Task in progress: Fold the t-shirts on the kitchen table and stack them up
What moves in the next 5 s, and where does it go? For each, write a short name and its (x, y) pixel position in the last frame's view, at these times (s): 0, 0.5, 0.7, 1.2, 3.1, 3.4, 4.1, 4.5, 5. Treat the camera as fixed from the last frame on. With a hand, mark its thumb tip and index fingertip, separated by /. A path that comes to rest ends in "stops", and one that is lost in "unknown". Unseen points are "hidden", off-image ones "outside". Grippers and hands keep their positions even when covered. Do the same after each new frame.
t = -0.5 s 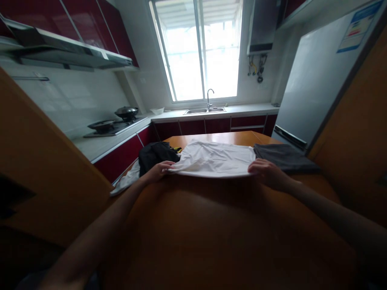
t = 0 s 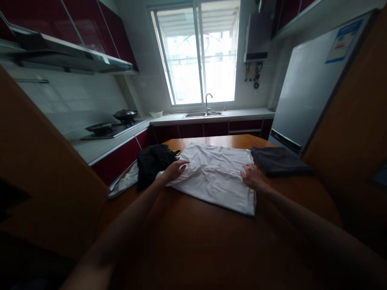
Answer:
white t-shirt: (215, 173) (212, 172) (212, 172) (212, 172) (214, 160) (212, 170) (210, 189) stops
left hand: (185, 166)/(190, 163) (166, 161)/(165, 157) (162, 161)/(162, 157) (193, 154)/(195, 150) (188, 168)/(194, 167) (176, 202)/(186, 200) (194, 200)/(192, 190) (165, 184)/(167, 181) (115, 193)/(116, 187)
right hand: (241, 171)/(242, 167) (235, 172)/(238, 166) (235, 171)/(236, 164) (235, 160)/(239, 155) (241, 159)/(240, 162) (260, 201)/(257, 205) (229, 189)/(232, 183) (248, 176)/(248, 180) (325, 201)/(327, 199)

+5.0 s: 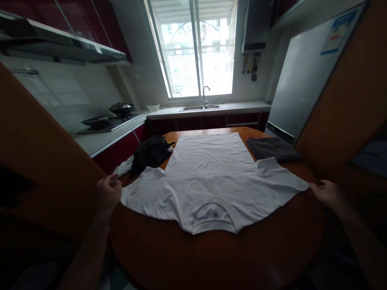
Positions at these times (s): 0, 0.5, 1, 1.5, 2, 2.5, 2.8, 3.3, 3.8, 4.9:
left hand: (120, 180)/(121, 175) (189, 202)/(194, 189) (186, 175)/(184, 167) (193, 160)/(192, 155) (195, 141)/(194, 138) (192, 139)/(190, 137) (173, 145)/(170, 142) (196, 141)/(195, 137) (214, 143)/(212, 139) (198, 143)/(195, 138)
right hand: (311, 182)/(313, 182) (242, 209)/(238, 191) (247, 174)/(249, 164) (228, 161)/(231, 155) (224, 143)/(226, 140) (225, 142)/(229, 139) (226, 143)/(230, 141) (223, 141)/(226, 138) (224, 139)/(227, 136) (221, 140)/(223, 137)

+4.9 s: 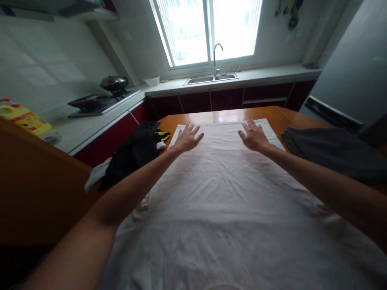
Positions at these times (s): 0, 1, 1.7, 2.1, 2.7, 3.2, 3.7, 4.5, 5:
left hand: (203, 136)/(199, 128) (222, 258)/(228, 220) (222, 254)/(228, 221) (222, 258)/(228, 224) (186, 205)/(181, 187) (191, 208)/(185, 188) (193, 211)/(188, 190) (193, 211)/(188, 190) unknown
right hand: (240, 133)/(243, 126) (238, 249)/(234, 212) (234, 246)/(234, 210) (238, 241)/(239, 208) (240, 244)/(240, 211) unknown

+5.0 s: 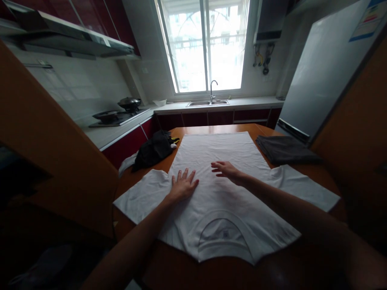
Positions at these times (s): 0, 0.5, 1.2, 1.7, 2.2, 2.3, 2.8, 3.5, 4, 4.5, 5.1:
right hand: (214, 164)/(211, 166) (228, 135)/(220, 138) (239, 127)/(234, 127) (235, 131)/(228, 133) (236, 133)/(231, 133) (238, 135)/(233, 135) (216, 159)/(215, 151) (215, 184)/(215, 175) (217, 181)/(215, 175) (218, 180)/(215, 175) (218, 180)/(214, 178)

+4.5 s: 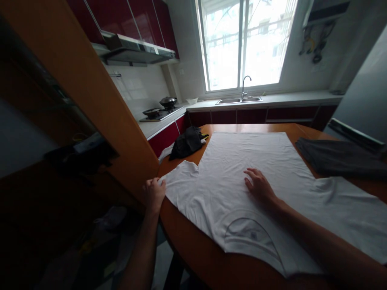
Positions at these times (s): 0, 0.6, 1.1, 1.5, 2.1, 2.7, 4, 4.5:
left hand: (163, 180)/(160, 180) (189, 161)/(187, 159) (207, 159)/(209, 160) (204, 165)/(207, 163) (210, 187)/(214, 177) (200, 189)/(202, 177) (202, 159)/(201, 165) (202, 161)/(201, 164)
right hand: (247, 178)/(243, 172) (247, 178)/(242, 175) (246, 181)/(241, 179) (235, 195)/(229, 192) (229, 198)/(232, 202) (217, 175)/(215, 167) (217, 177)/(215, 169) (221, 170)/(220, 167)

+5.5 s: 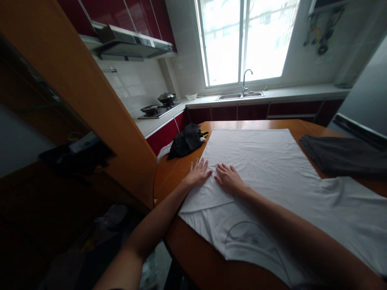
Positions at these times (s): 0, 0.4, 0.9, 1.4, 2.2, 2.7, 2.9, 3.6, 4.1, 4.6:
left hand: (213, 171)/(209, 161) (217, 175)/(218, 165) (211, 169)/(209, 161) (212, 170)/(213, 161) (213, 182)/(216, 171) (213, 197)/(217, 181) (214, 203)/(218, 186) (213, 234)/(218, 202) (216, 248)/(222, 207) (218, 260)/(230, 224)

